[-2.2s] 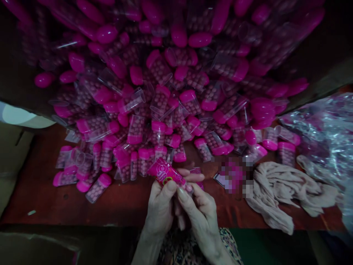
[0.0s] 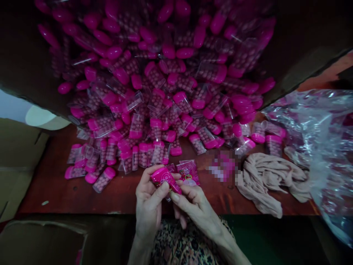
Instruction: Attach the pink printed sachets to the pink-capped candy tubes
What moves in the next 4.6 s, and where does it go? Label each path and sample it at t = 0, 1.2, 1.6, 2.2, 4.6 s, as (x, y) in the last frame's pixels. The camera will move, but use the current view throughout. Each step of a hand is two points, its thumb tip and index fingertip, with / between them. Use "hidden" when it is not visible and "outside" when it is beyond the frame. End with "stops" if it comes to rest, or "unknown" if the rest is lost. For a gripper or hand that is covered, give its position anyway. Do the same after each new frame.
candy tube in pink printed sachet: (165, 180) (154, 188) (156, 185) (155, 184) hidden
left hand: (167, 181)/(161, 169) (146, 173)/(148, 171) (145, 172)/(147, 165) (147, 173)/(147, 172) (260, 202)/(264, 198)
right hand: (170, 194)/(172, 208) (159, 198)/(161, 208) (160, 194)/(161, 202) (161, 192)/(161, 199) (262, 204)/(262, 198)

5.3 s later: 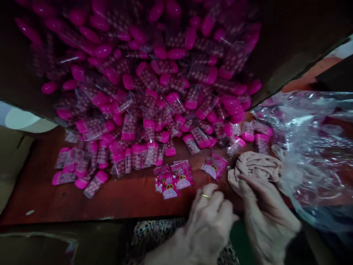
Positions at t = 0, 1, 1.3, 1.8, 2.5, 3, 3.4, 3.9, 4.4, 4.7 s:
pink printed sachet: (182, 175) (177, 174) (179, 176) (173, 166) (130, 172) (131, 166) (142, 163) (145, 161) (149, 158) (150, 157)
pink-capped candy tube: hidden hidden hidden hidden hidden (163, 163) (169, 174) (170, 174) (170, 171) (168, 171)
left hand: (230, 209)/(232, 204) (179, 177)/(179, 176) (178, 172)/(175, 172) (171, 166)/(168, 163) (127, 167)/(127, 167) (126, 162)/(125, 161) (135, 158)/(135, 159) (139, 157)/(140, 158) (150, 159)/(147, 161) (151, 157)/(150, 157)
right hand: (240, 184)/(238, 177) (187, 186)/(180, 180) (181, 182)/(183, 176) (183, 169)/(178, 173) (151, 161)/(160, 154) (161, 167)/(168, 169) (165, 182)/(172, 178) (166, 181)/(172, 178) (168, 177)/(173, 176) (169, 181)/(172, 178)

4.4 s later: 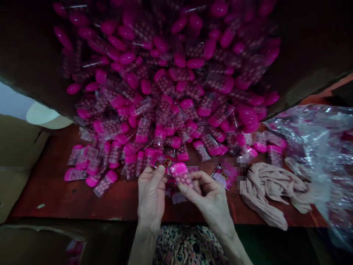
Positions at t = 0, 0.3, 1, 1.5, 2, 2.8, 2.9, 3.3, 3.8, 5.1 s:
pink printed sachet: (163, 163) (164, 162) (168, 162) (172, 163) (172, 163) (175, 167) (173, 167) (175, 167) (182, 177) hidden
left hand: (164, 164)/(161, 165) (165, 162)/(163, 162) (172, 166)/(171, 163) (180, 170)/(179, 169) (174, 169)/(180, 171) (180, 175)/(183, 181) (177, 174)/(180, 180) (178, 175)/(180, 180) (191, 188)/(197, 183) (126, 191)/(128, 183)
right hand: (181, 183)/(185, 182) (182, 187)/(183, 185) (179, 188)/(181, 186) (181, 186)/(183, 185) (181, 187)/(182, 185) (179, 189)/(183, 186) (177, 196)/(184, 185) (177, 194)/(187, 186) (185, 198)/(201, 194) (263, 207)/(265, 198)

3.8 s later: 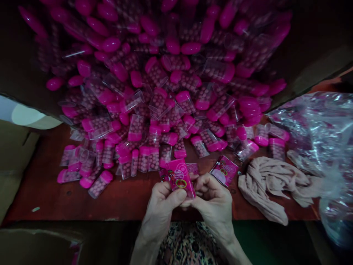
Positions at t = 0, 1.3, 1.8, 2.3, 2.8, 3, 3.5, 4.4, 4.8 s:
pink printed sachet: hidden (191, 180) (191, 180) (191, 180) (186, 177) (189, 177) (190, 182) (182, 176) (183, 178)
left hand: (187, 189)/(193, 182) (117, 194)/(119, 185) (265, 208)/(271, 198) (202, 189)/(211, 183) (178, 184)/(182, 179) (184, 182)/(183, 179) (187, 177)/(184, 175) (178, 174)/(171, 170) (179, 179)/(176, 171)
right hand: (180, 200)/(198, 194) (264, 204)/(265, 193) (273, 204)/(267, 201) (239, 192)/(242, 185) (195, 180)/(190, 179) (201, 183)/(196, 178) (192, 187)/(194, 180) (191, 181)/(186, 180) (190, 181)/(186, 177)

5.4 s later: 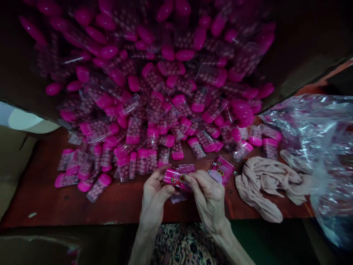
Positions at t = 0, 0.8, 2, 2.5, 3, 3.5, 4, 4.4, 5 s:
pink printed sachet: (178, 180) (156, 175) (157, 165) (158, 165) (158, 162) (161, 155) (164, 153) (166, 154) (163, 156)
pink-capped candy tube: hidden hidden (181, 179) (179, 177) (174, 180) (173, 173) (175, 171) (176, 172) (173, 175)
left hand: (175, 182)/(172, 169) (156, 172)/(152, 172) (156, 163)/(154, 165) (165, 165)/(160, 163) (164, 165)/(163, 162) (160, 161)/(164, 163) (172, 162)/(174, 160) (171, 163)/(175, 163) (173, 164)/(174, 164)
right hand: (188, 175)/(185, 183) (180, 134)/(182, 132) (187, 185)/(188, 178) (185, 186)/(184, 179) (181, 187)/(180, 179) (181, 181)/(181, 174) (181, 181)/(181, 173) (182, 181)/(183, 175) (179, 184)/(179, 176)

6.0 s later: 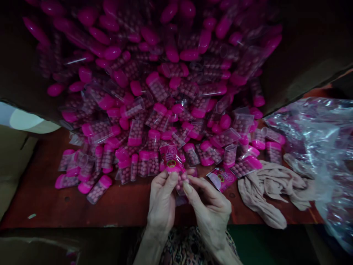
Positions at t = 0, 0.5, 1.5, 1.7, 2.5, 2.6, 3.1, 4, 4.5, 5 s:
pink printed sachet: (172, 160) (167, 151) (168, 147) (167, 148) (171, 143) (172, 143) (164, 146) (177, 150) hidden hidden
pink-capped candy tube: (178, 175) (174, 169) (175, 166) (175, 166) (176, 157) (177, 157) (175, 158) (180, 154) hidden hidden
pink printed sachet: hidden hidden hidden hidden hidden hidden hidden hidden (191, 176) (183, 176)
left hand: (175, 170)/(179, 173) (170, 158)/(172, 162) (172, 156)/(174, 161) (172, 157)/(174, 162) (172, 148)/(180, 145) (172, 147)/(180, 146) (167, 148)/(172, 153) (177, 152)/(182, 162) unknown
right hand: (185, 186)/(185, 178) (181, 178)/(181, 171) (182, 173)/(182, 167) (180, 174)/(182, 167) (182, 165)/(181, 154) (183, 165)/(182, 155) (178, 168)/(174, 168) (181, 166)/(182, 180) (188, 172)/(185, 169) (180, 181)/(179, 178)

